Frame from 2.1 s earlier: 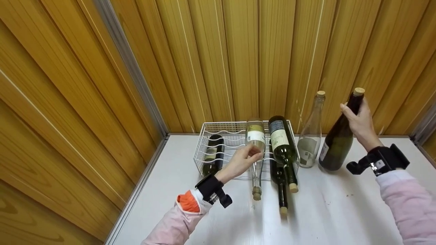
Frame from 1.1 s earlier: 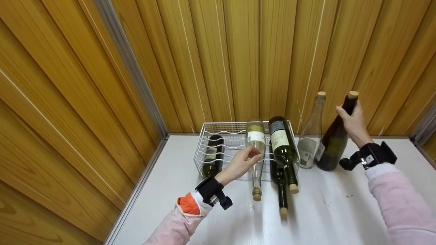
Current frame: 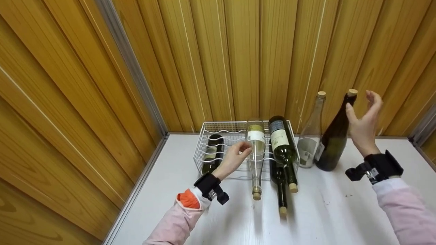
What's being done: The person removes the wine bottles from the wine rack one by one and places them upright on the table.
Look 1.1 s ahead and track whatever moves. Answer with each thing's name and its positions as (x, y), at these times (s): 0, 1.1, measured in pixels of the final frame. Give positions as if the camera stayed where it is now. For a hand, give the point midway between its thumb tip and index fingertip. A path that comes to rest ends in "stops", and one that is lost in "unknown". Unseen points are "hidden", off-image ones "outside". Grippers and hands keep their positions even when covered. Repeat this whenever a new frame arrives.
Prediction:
left hand: (256, 150) (254, 138)
right hand: (360, 101) (308, 147)

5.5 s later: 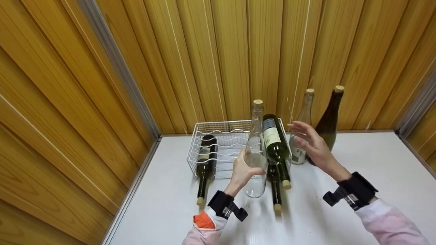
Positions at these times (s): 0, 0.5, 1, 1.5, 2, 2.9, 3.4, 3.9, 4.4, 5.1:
clear wine bottle with gold and white label: (256, 156) (259, 162) (261, 164) (262, 166) (261, 169) (271, 185) (283, 189) (297, 190) (313, 186) (326, 160)
left hand: (263, 164) (265, 171) (267, 174) (268, 177) (267, 178) (253, 162) (252, 163) (252, 164) stops
right hand: (298, 133) (278, 128) (263, 130) (260, 141) (259, 143) (270, 147) (281, 150) (294, 151) (311, 146) (329, 131)

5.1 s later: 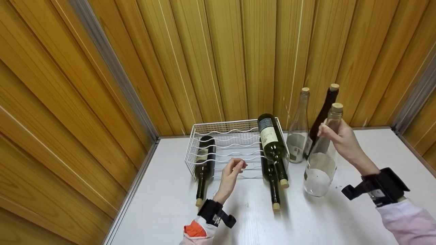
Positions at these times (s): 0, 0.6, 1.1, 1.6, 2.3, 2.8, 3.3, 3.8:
clear wine bottle with gold and white label: (323, 159) (329, 151) (330, 149) stops
left hand: (247, 165) (245, 167) (244, 168) (246, 169) (247, 169) (247, 168) (250, 156) (258, 144)
right hand: (325, 129) (335, 124) (337, 121) (337, 120) (335, 117) (347, 111) (306, 143) (306, 157)

